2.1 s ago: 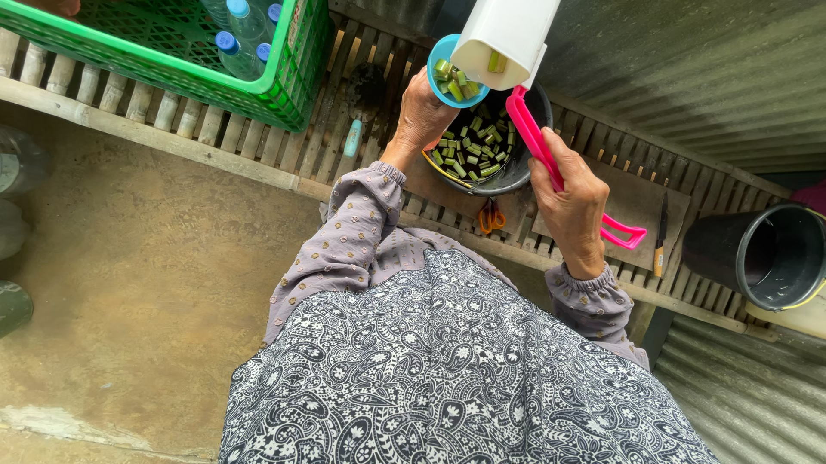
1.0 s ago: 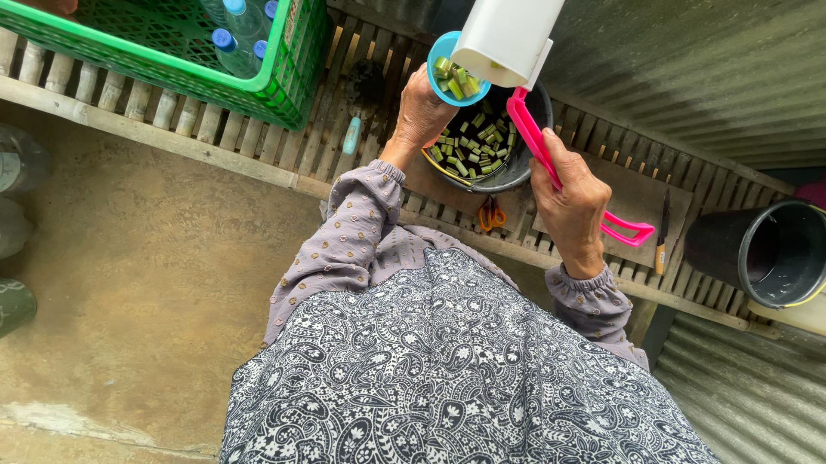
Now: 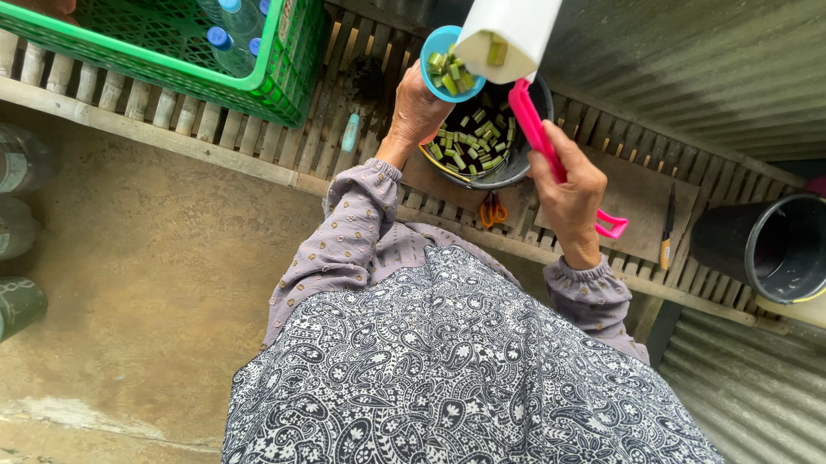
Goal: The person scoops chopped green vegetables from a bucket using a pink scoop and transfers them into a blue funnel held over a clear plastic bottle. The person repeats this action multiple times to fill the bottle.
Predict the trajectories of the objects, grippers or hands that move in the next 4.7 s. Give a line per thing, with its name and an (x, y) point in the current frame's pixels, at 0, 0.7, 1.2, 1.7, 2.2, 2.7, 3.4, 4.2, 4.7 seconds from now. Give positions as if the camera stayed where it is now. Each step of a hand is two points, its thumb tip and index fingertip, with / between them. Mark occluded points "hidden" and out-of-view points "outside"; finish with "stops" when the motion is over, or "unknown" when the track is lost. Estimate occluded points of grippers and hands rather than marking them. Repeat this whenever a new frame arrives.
white scoop with pink handle: (520, 92) (483, 145) (517, 128) (535, 87) (506, 87) stops
blue funnel: (452, 64) (442, 80) (447, 67) stops
left hand: (467, 83)/(456, 76) (456, 100)/(442, 80) (459, 87)/(451, 71) (466, 88)/(461, 76) stops
right hand: (535, 151)/(550, 118) (491, 165)/(494, 164) (529, 165)/(531, 149) (549, 157)/(556, 124) (527, 151)/(540, 114) stops

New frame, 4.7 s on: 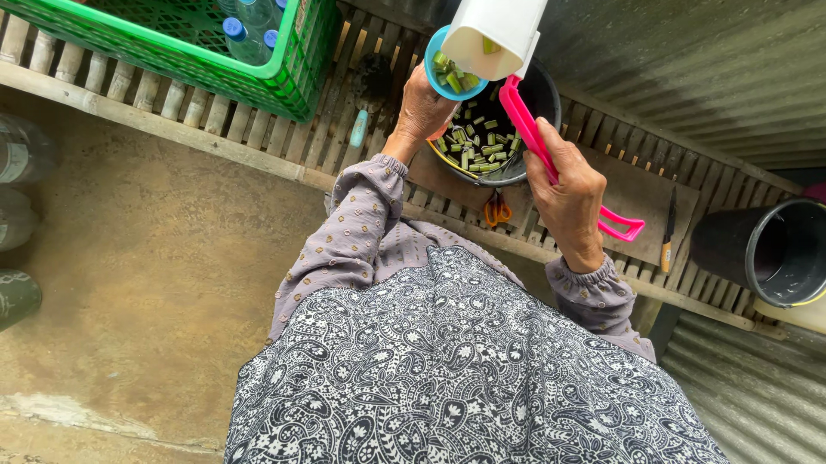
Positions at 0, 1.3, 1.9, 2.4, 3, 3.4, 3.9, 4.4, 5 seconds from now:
white scoop with pink handle: (510, 88) (511, 88) (515, 89) (516, 93) (487, 139) (482, 144) (543, 124) (539, 90) (516, 90)
blue funnel: (454, 64) (455, 66) (454, 65) (452, 66) (444, 79) (442, 81) (455, 67) stops
left hand: (470, 83)/(460, 74) (472, 85)/(459, 77) (466, 84)/(457, 76) (467, 85)/(456, 77) (457, 100)/(444, 78) (456, 100)/(445, 82) (464, 89)/(458, 73) (469, 89)/(466, 73) (473, 92)/(466, 77)
right hand: (530, 152)/(543, 117) (530, 151)/(545, 118) (533, 151)/(547, 118) (535, 153)/(549, 120) (500, 157)/(500, 161) (495, 160)/(495, 161) (554, 171)/(558, 148) (549, 158)/(563, 123) (529, 157)/(548, 121)

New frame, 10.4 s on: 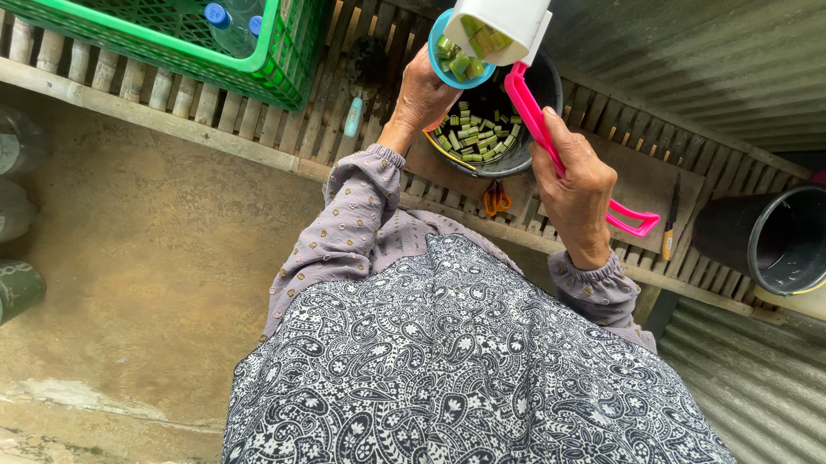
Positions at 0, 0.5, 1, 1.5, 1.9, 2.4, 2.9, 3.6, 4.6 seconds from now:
white scoop with pink handle: (516, 75) (522, 76) (506, 112) (477, 124) (508, 119) (556, 98) (544, 97) (546, 109) (543, 111)
blue funnel: (460, 50) (458, 51) (449, 59) (447, 64) (445, 57) (453, 59) (480, 75) (484, 80) (474, 79)
clear plastic bottle: (435, 121) (435, 122) (433, 125) (435, 126) (430, 125) (432, 125) (447, 133) stops
left hand: (474, 72)/(468, 62) (472, 72)/(466, 61) (460, 80)/(454, 63) (457, 82)/(451, 67) (457, 80)/(448, 62) (461, 82)/(457, 63) (488, 94)/(487, 77) (492, 100)/(487, 81) (480, 103)/(477, 88)
right hand: (534, 143)/(549, 107) (538, 145)/(555, 108) (521, 141)/(522, 126) (484, 143)/(487, 142) (521, 149)/(520, 135) (565, 166)/(572, 135) (547, 162)/(566, 129) (544, 172)/(562, 145) (540, 172)/(561, 146)

